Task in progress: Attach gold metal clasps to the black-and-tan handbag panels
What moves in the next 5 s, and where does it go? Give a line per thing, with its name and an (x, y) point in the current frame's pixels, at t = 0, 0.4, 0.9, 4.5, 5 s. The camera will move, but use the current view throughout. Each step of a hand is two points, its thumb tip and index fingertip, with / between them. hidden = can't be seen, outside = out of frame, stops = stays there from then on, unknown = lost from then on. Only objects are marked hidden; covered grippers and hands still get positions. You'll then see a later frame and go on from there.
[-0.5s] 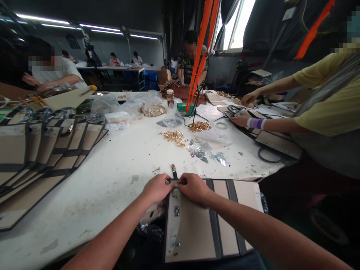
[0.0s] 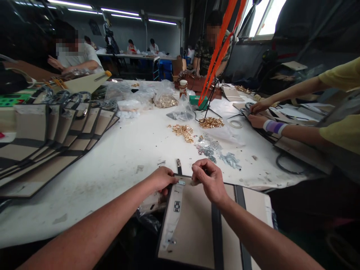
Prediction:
black-and-tan handbag panel: (215, 224) (217, 225) (225, 228) hidden (310, 158)
black-and-tan handbag panel: (22, 143) (22, 143) (22, 143) outside outside
small black-handled hand tool: (200, 175) (189, 176) (185, 166) hidden (198, 188)
left hand: (180, 181)/(174, 182) (179, 181)/(174, 183) (178, 181)/(173, 182) (16, 127)/(13, 128) (84, 186)/(93, 164)
right hand: (193, 168)/(195, 174) (195, 156)/(197, 170) (175, 161)/(183, 173) unknown

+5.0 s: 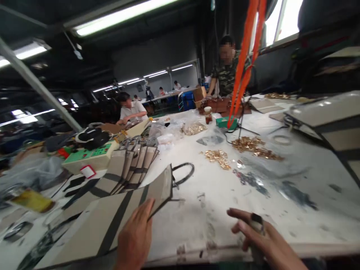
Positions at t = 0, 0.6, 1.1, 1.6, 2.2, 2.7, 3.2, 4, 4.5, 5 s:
black-and-tan handbag panel: (112, 221) (195, 225) (214, 226) (204, 244) (190, 264) outside outside (186, 240) (183, 240) (179, 234)
small black-handled hand tool: (257, 234) outside outside outside outside (304, 265) (259, 252) (251, 254) (313, 204) (313, 209)
left hand: (146, 218)/(151, 198) (209, 233)/(206, 204) (239, 192)/(234, 201) (242, 206)/(234, 193) (235, 239)/(236, 227) (238, 253)/(235, 228) (237, 254)/(234, 228) (237, 249)/(237, 226) (234, 248)/(233, 223) (232, 248)/(232, 229)
right hand: (241, 221)/(233, 215) outside/(253, 266) outside outside outside (276, 257)/(280, 259) (255, 246)/(245, 235) (253, 254)/(242, 235) (306, 206)/(308, 206) (298, 207)/(298, 210)

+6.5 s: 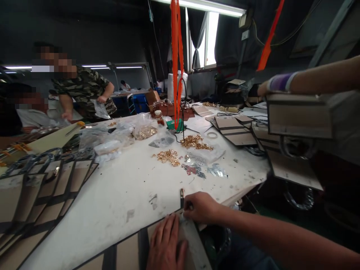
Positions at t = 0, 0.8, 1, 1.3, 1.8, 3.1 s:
black-and-tan handbag panel: (127, 256) (132, 249) (129, 255) outside outside outside
small black-handled hand tool: (189, 205) (203, 171) (203, 170) (206, 165) (208, 165) (201, 245)
square silver backing plate: hidden hidden hidden hidden (203, 173) (195, 250)
left hand: (178, 238)/(179, 216) (179, 236)/(179, 214) (180, 237)/(179, 215) (184, 240)/(180, 217) (184, 240)/(181, 218) (186, 242)/(181, 219)
right hand: (186, 211)/(185, 208) (202, 175)/(205, 174) (202, 175)/(203, 173) (204, 172)/(205, 172) (206, 171)/(206, 170) (205, 243)/(197, 247)

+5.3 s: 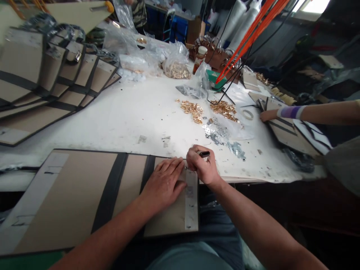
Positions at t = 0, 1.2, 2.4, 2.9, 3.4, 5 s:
small black-handled hand tool: (202, 155) (205, 158) (220, 155) (224, 161) (214, 168) hidden
left hand: (184, 183)/(185, 164) (185, 190)/(185, 168) (187, 232)/(193, 198) (187, 227)/(194, 193) (186, 225)/(193, 190) (178, 227)/(189, 191)
right hand: (191, 150)/(196, 163) (191, 154)/(195, 164) (212, 150)/(211, 161) (217, 154)/(213, 165) (204, 164)/(204, 173) unknown

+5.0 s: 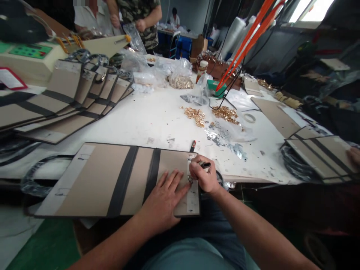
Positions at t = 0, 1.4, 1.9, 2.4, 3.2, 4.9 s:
black-and-tan handbag panel: (132, 181) (87, 210) (215, 226) hidden (221, 191) (229, 189)
small black-handled hand tool: hidden (206, 188) (346, 178) hidden (195, 144) (196, 160)
left hand: (181, 215)/(190, 184) (15, 221)/(38, 173) unknown

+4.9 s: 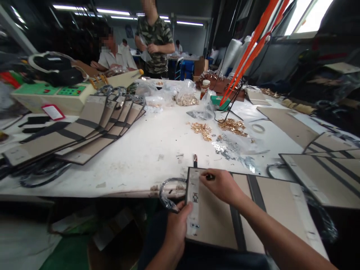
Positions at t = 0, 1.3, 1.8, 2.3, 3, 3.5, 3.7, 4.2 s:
black-and-tan handbag panel: (247, 210) (232, 188) (239, 196) (233, 201) (238, 207) stops
small black-handled hand tool: (209, 177) hidden (225, 187) (257, 164) (249, 162) (214, 187) (214, 187) (203, 170)
oblong silver backing plate: hidden hidden hidden (251, 162) (233, 166) (197, 172) stops
left hand: (195, 204)/(196, 205) (202, 204)/(198, 180) (192, 184)/(193, 171) (193, 183)/(192, 169) (193, 186)/(194, 170) (194, 190)/(193, 171) stops

